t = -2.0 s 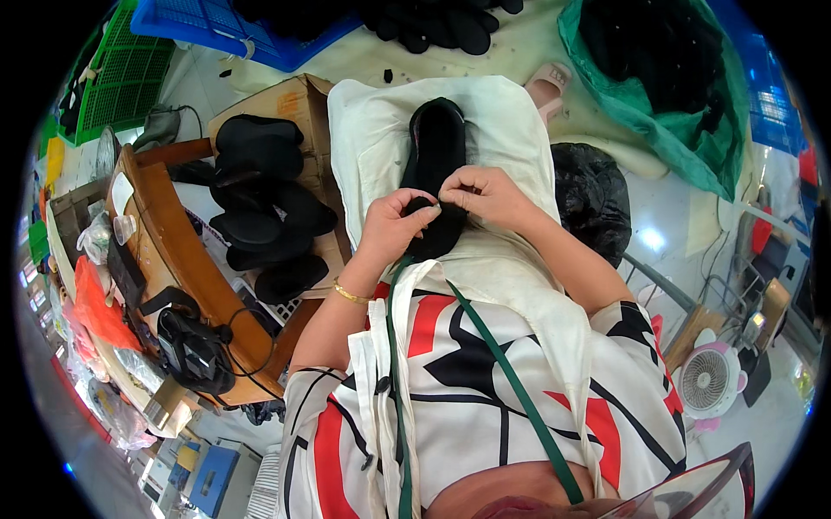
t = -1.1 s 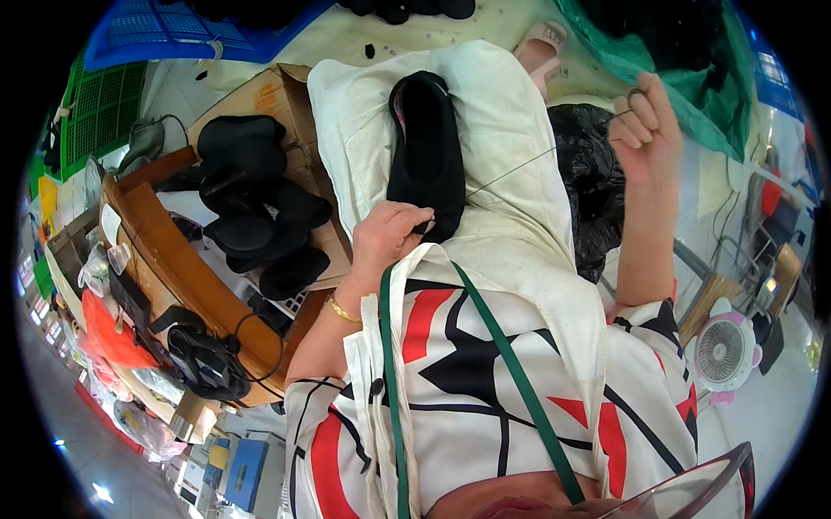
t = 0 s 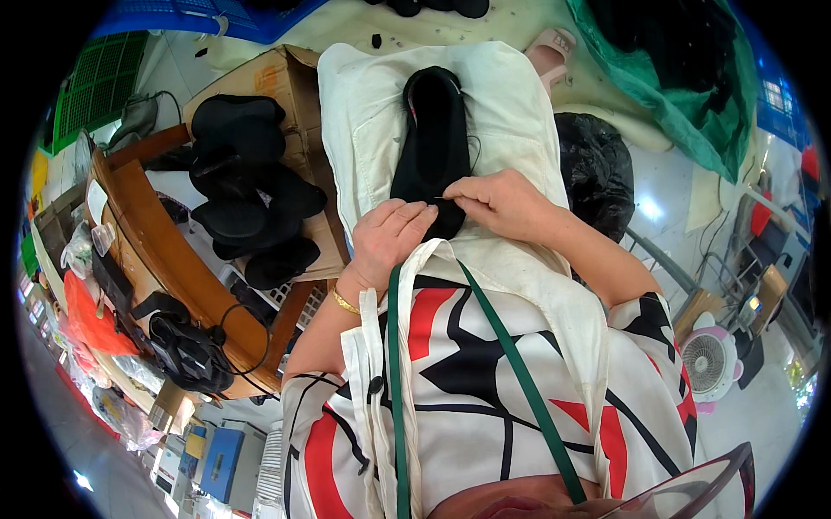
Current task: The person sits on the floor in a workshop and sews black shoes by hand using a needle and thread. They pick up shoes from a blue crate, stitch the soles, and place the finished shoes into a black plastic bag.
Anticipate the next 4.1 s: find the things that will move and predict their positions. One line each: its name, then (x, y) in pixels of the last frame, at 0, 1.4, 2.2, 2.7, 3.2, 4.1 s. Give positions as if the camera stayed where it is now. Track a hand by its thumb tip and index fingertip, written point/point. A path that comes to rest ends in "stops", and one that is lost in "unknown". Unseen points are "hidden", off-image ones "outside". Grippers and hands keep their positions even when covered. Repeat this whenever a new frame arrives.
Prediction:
black slip-on shoe: (432, 152) (437, 133) (436, 155) stops
needle with black thread: (441, 197) (395, 155) (483, 103) (439, 202) (437, 201) (429, 202)
left hand: (424, 230)/(434, 210) (416, 221)/(428, 209) (427, 209)/(428, 201) (420, 212)/(418, 204) stops
right hand: (463, 204)/(453, 197) (399, 159)/(410, 161) (492, 112)/(485, 113) (458, 209)/(452, 205) (459, 209)/(452, 206) (443, 212)/(446, 201)

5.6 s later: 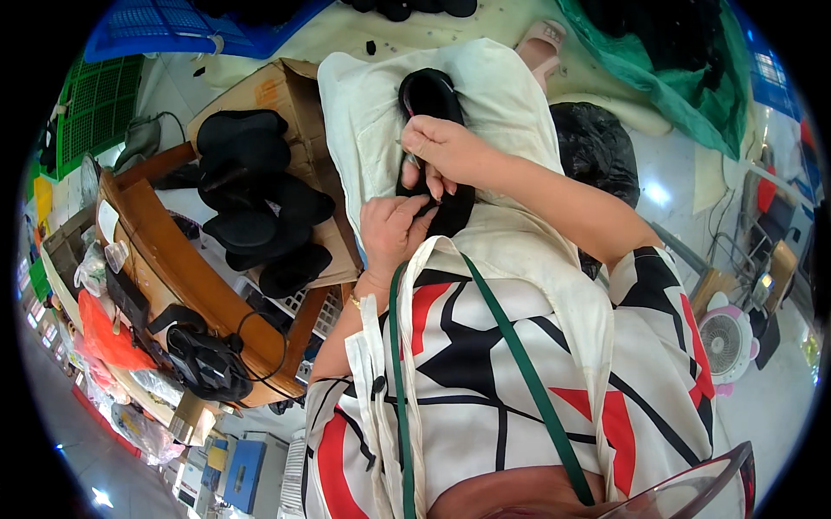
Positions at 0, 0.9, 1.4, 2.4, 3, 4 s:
black slip-on shoe: (439, 163) (436, 153) (436, 150) (419, 144) (346, 146) (388, 165)
needle with black thread: (403, 144) (511, 48) (574, 57) (429, 153) hidden (356, 129)
left hand: (430, 213)/(426, 202) (425, 208)/(426, 199) (427, 207)/(427, 198) (411, 210)/(396, 211) (272, 123)/(270, 107) (329, 99)/(326, 125)
right hand: (400, 141)/(408, 157) outside outside (455, 176)/(451, 170) (436, 145)/(451, 139) (379, 84)/(374, 110)

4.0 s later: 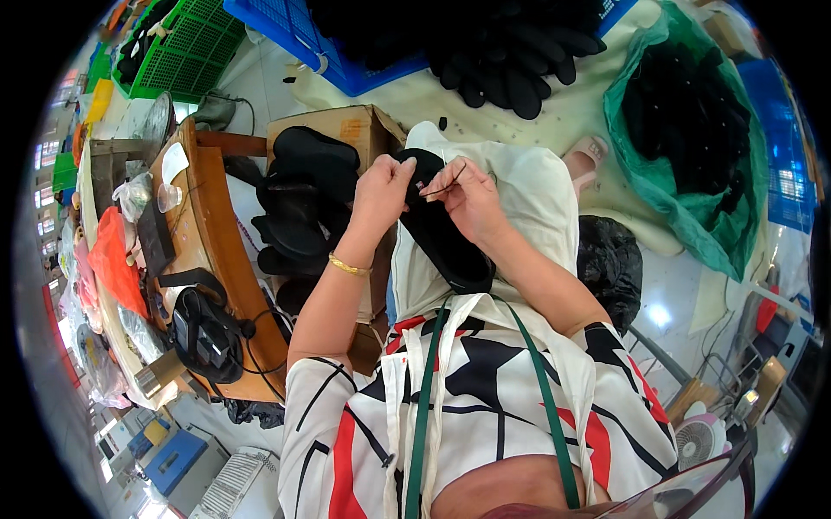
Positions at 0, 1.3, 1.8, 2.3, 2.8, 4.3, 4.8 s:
needle with black thread: (431, 192) (449, 258) (448, 191) (431, 197) stops
left hand: (414, 160)/(403, 180) (452, 191)/(415, 182) (428, 181)/(406, 185) (416, 185)/(413, 194) unknown
right hand: (460, 164)/(449, 182) (457, 285)/(454, 272) (458, 203)/(456, 206) (444, 205)/(443, 203) (440, 206)/(438, 204) (437, 201)/(440, 196) (442, 202)/(438, 194)

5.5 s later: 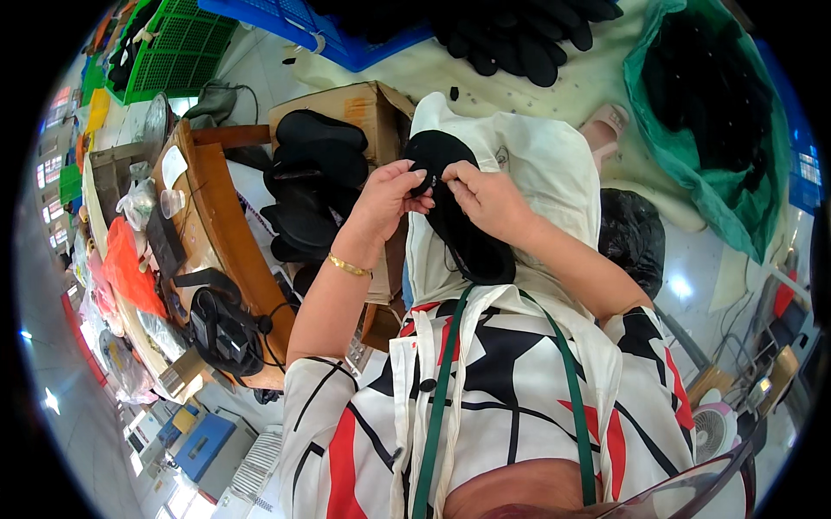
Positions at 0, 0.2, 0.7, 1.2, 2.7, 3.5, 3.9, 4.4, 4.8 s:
black slip-on shoe: (456, 217) (455, 218) (463, 220) (460, 212) (464, 211) (457, 201) (471, 238) (481, 250) (480, 254)
needle with black thread: (440, 180) (442, 179) (427, 165) (462, 143) (453, 139) (460, 153) (496, 192) (528, 230) (527, 232)
left hand: (423, 171)/(425, 178) (425, 171)/(427, 178) (422, 161)/(431, 175) (420, 157)/(427, 178) (438, 191)/(429, 161) (449, 153)/(450, 142) (485, 201)/(489, 192) (504, 212)/(511, 197) (512, 214)/(504, 219)
right hand: (454, 185)/(452, 177) (450, 178)/(456, 173) (438, 172)/(445, 171) (469, 117)/(466, 129) (463, 125)/(450, 134) (467, 145)/(462, 171) (521, 199)/(513, 222) (524, 228)/(518, 241) (522, 250)/(528, 247)

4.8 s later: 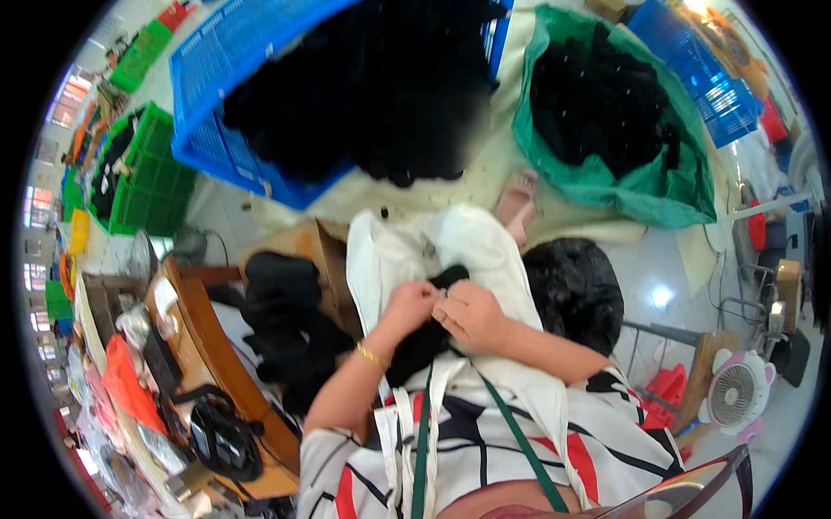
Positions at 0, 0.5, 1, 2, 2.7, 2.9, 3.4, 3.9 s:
needle with black thread: (441, 298) (475, 297) (430, 289) (519, 277) (512, 377) (484, 336) (430, 292) (497, 256)
left hand: (438, 293)/(435, 300) (423, 290)/(423, 297) (421, 293)/(421, 297) (432, 290)/(429, 282) (450, 298)/(436, 306) (431, 292)/(431, 299) stops
right hand: (442, 314)/(446, 309) (479, 296)/(476, 292) (442, 290)/(440, 287) (531, 253)/(528, 257) (553, 382)/(545, 386) (497, 339)/(497, 340) (444, 289)/(443, 286) (504, 231)/(500, 234)

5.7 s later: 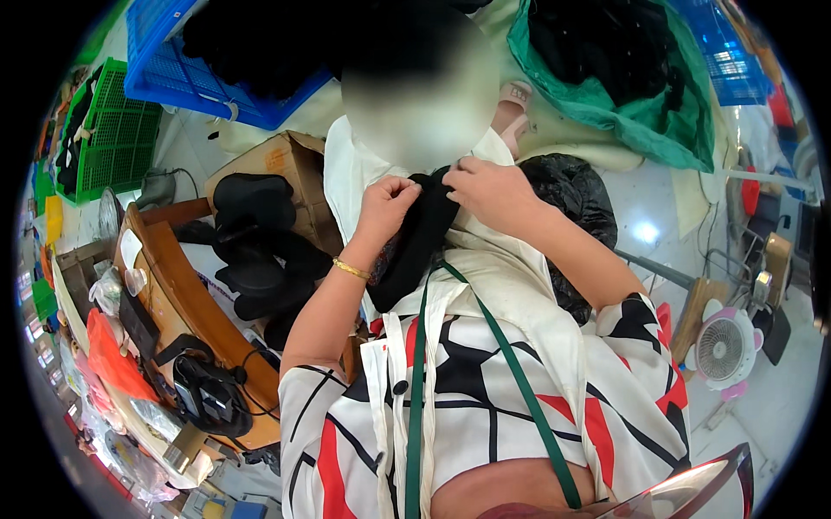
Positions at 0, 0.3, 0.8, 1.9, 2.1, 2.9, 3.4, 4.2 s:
black slip-on shoe: (415, 240) (422, 235) (418, 235) (415, 240) (414, 240) (418, 239) (419, 234) (419, 224)
needle with black thread: (449, 167) (453, 158) (458, 143) (458, 143) (458, 143) (466, 161) (529, 144) (462, 149)
small metal thread snips: hidden hidden (476, 251) (430, 189) (428, 189) (449, 220) (448, 221) (457, 231)
left hand: (417, 187)/(417, 193) (419, 185)/(417, 194) (420, 184)/(421, 188) (417, 184)/(419, 188) (417, 184)/(420, 188) (430, 197)/(433, 200) (424, 192)/(426, 197) (430, 213)/(418, 211)
right hand: (456, 201)/(464, 195) (432, 268)/(468, 252) (474, 262)/(469, 248) (439, 200)/(448, 192) (435, 197)/(448, 191) (474, 206)/(473, 201) (568, 116)/(569, 124) (465, 151)/(470, 158)

